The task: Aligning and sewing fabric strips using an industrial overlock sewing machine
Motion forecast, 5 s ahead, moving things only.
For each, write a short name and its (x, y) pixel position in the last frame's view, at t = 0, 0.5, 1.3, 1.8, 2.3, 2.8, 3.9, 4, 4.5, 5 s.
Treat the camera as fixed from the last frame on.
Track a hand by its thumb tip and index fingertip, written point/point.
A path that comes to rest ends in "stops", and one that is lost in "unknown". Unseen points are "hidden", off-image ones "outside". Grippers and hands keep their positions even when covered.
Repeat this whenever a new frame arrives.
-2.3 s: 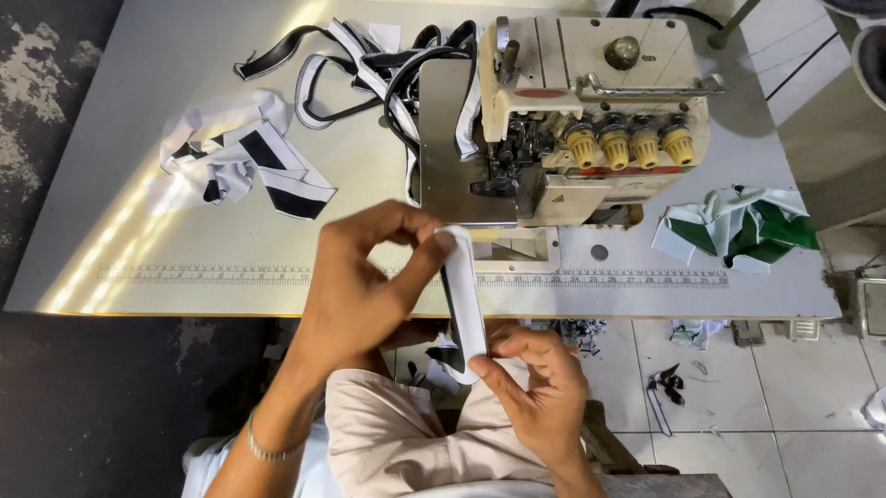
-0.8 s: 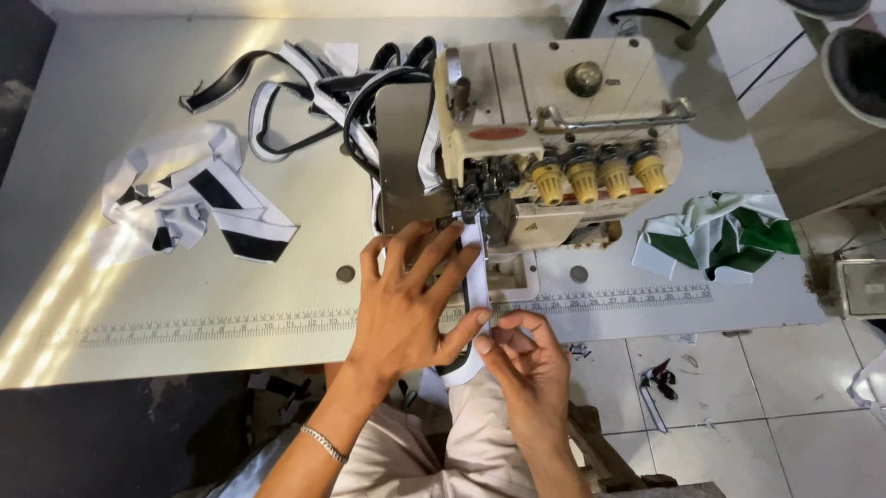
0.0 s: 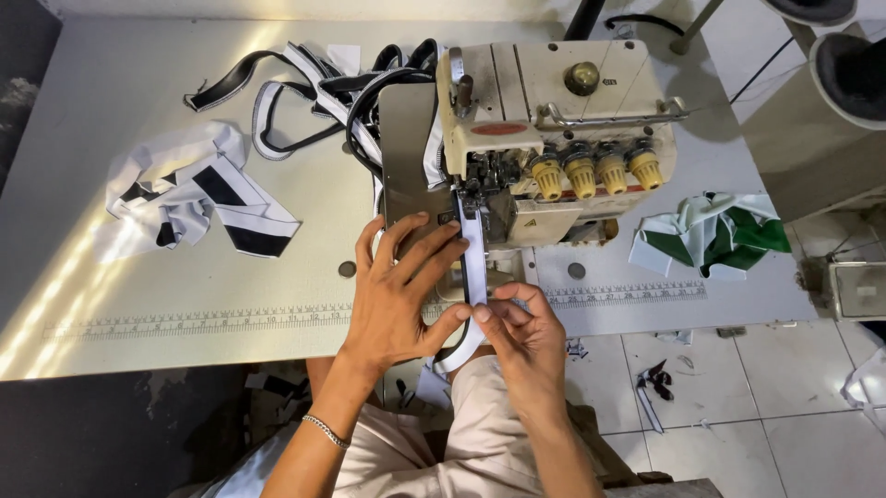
white, black and green fabric strip: (475, 277) (474, 276) (463, 302) (464, 292) (468, 314) (470, 327) (470, 317) (471, 318) (477, 324) (478, 315)
left hand: (472, 306)/(466, 246) (477, 312)/(470, 246) (461, 390)/(439, 383) (435, 384)/(446, 395) (460, 410)/(460, 399) (463, 428)/(451, 411) (468, 455)/(474, 447) (473, 456)/(474, 455) (474, 255)/(472, 301) (494, 332)/(443, 377)
right hand: (477, 312)/(493, 295) (475, 311)/(493, 293) (481, 308)/(489, 285) (462, 344)/(460, 315) (458, 389)/(457, 366) (464, 412)/(464, 373) (453, 413)/(466, 377) (458, 408)/(463, 386) (474, 418)/(481, 411) (471, 422)/(468, 404)

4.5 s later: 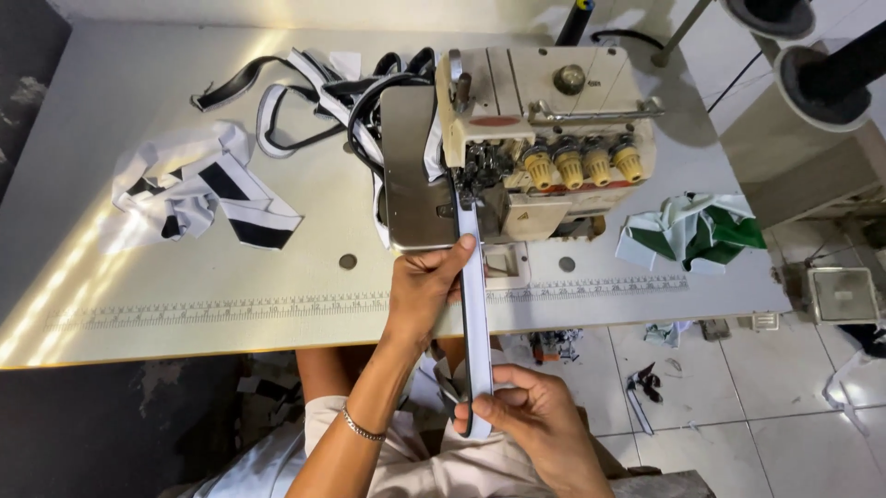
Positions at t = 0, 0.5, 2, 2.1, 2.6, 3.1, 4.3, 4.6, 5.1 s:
white, black and green fabric strip: (473, 307) (475, 299) (474, 297) (474, 295) (472, 285) (471, 272) (470, 251) (464, 260) (460, 269)
left hand: (472, 240)/(469, 284) (490, 313)/(442, 355) (490, 302)/(477, 264) (490, 299)/(477, 260) (491, 302)/(483, 267) (467, 257)/(454, 223) (468, 287)/(472, 269) (484, 361)/(434, 332) (430, 376)/(440, 370)
right hand: (471, 397)/(477, 392) (468, 402)/(465, 387) (467, 394)/(462, 392) (469, 390)/(466, 380) (464, 357)/(460, 344) (465, 337)/(458, 322) (464, 293)/(462, 278) (458, 295)/(456, 279) (450, 323)/(439, 313)

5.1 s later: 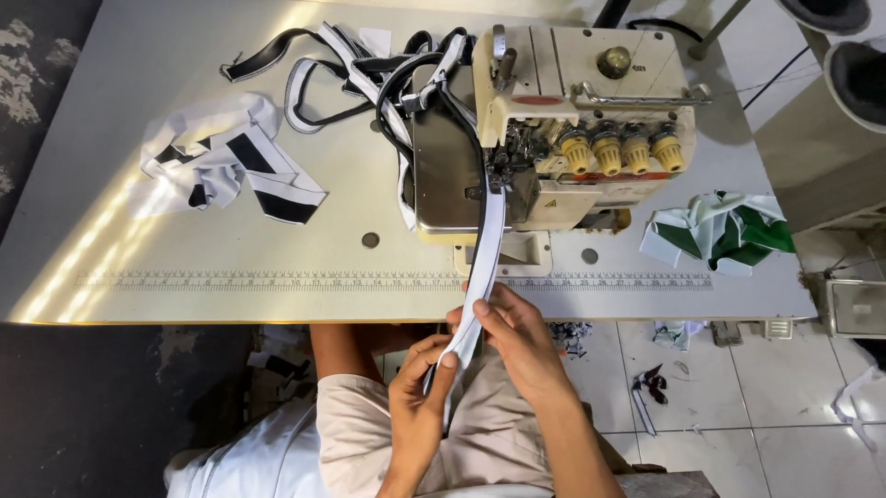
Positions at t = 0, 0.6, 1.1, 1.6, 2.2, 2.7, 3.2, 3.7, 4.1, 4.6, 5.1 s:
white, black and green fabric strip: (487, 253) (485, 262) (486, 265) (490, 273) (490, 271) (488, 275) (490, 277) stops
left hand: (451, 358)/(461, 353) (448, 360)/(457, 375) (476, 376)/(474, 367) (479, 390)/(466, 374) (472, 415)/(484, 382) (469, 422)/(477, 391) (474, 426)/(477, 402) (475, 430)/(483, 404) (476, 427)/(486, 401) (446, 398)/(465, 385) (493, 304)/(511, 276)
right hand: (475, 307)/(463, 297) (476, 348)/(473, 321) (472, 359)/(469, 332) (476, 381)/(474, 354) (492, 412)/(486, 364) (485, 416)/(484, 365) (486, 418)/(489, 369) (489, 421)/(491, 372) (490, 425)/(487, 373) (482, 405)/(485, 380) (488, 401)/(481, 388)

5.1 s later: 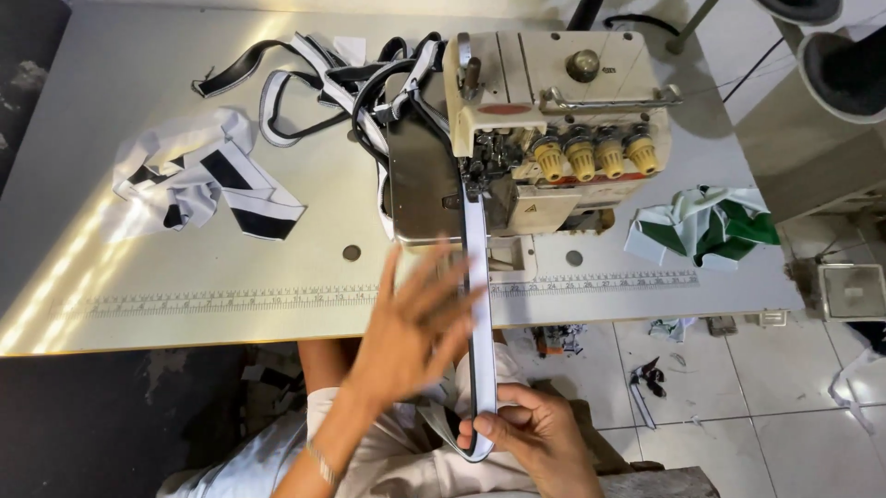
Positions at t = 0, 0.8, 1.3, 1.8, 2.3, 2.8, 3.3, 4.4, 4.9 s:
white, black and green fabric strip: (478, 288) (476, 286) (477, 278) (476, 266) (475, 253) (475, 242) (473, 236) (468, 260) (466, 249)
left hand: (472, 320)/(490, 290) (459, 260)/(463, 228) (490, 289)/(478, 231) (492, 294)/(478, 232) (492, 300)/(480, 243) (492, 297)/(481, 247) (482, 289)/(473, 253) (431, 378)/(445, 396) (424, 388)/(440, 406)
right hand: (475, 416)/(468, 402) (469, 408)/(464, 402) (470, 415)/(466, 411) (469, 386)/(475, 385) (471, 363)/(476, 351) (468, 336)/(466, 318) (468, 297)/(470, 278) (456, 352)/(449, 329) (459, 363)/(451, 350)

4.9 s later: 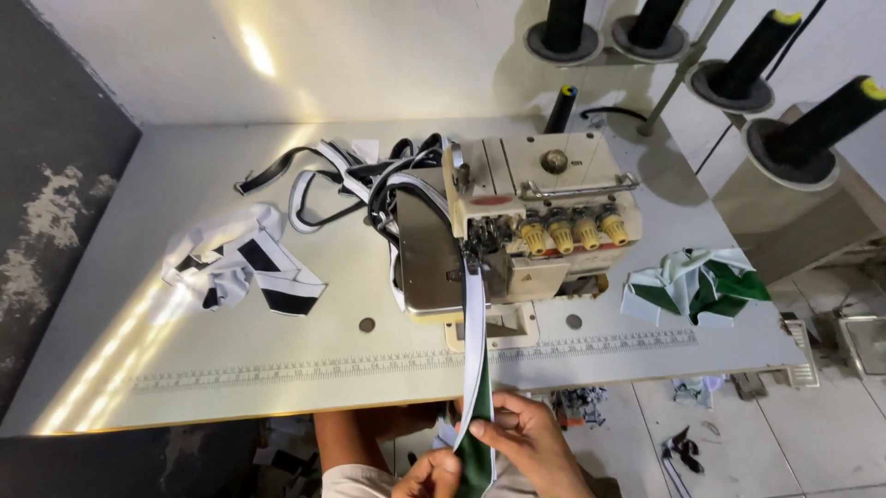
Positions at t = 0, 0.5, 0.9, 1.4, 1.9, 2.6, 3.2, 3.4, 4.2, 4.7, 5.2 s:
white, black and green fabric strip: (473, 315) (475, 314) (475, 327) (476, 330) (476, 336) (478, 335) (479, 331) (480, 337) (480, 333) (480, 325) (478, 312)
right hand: (472, 425)/(464, 413) (468, 436)/(460, 414) (474, 451)/(467, 426) (476, 464)/(472, 431) (487, 483)/(477, 436) (471, 461)/(474, 451) (484, 471)/(475, 462) (483, 467)/(482, 459) (482, 465)/(476, 442) (477, 440)/(475, 424) (476, 406)/(473, 389)

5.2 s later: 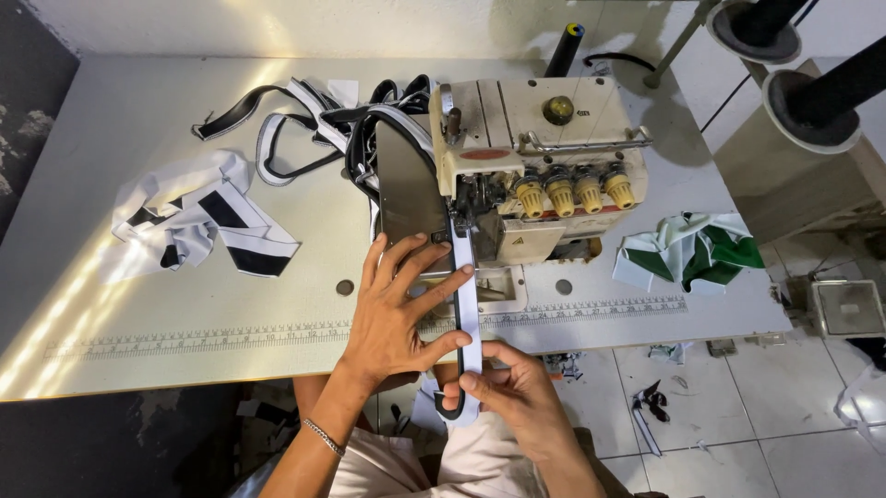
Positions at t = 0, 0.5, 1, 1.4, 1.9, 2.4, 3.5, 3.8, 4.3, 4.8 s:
white, black and green fabric strip: (465, 279) (462, 268) (460, 285) (462, 298) (463, 304) (463, 304) (463, 310) (461, 310) (470, 317) (466, 308)
left hand: (470, 339)/(471, 273) (456, 354)/(466, 296) (450, 405)/(444, 401) (450, 408)/(460, 422) (467, 434)/(465, 420) (471, 437)/(466, 424) (455, 465)/(459, 442) (459, 473)/(467, 468) (462, 272)/(468, 307) (480, 349)/(473, 373)
right hand: (460, 377)/(458, 358) (456, 327)/(452, 306) (456, 334)/(450, 323) (456, 389)/(454, 367) (460, 420)/(456, 401) (463, 423)/(466, 398) (473, 456)/(467, 412) (450, 442)/(456, 417) (477, 457)/(467, 441) (464, 440)/(458, 433)

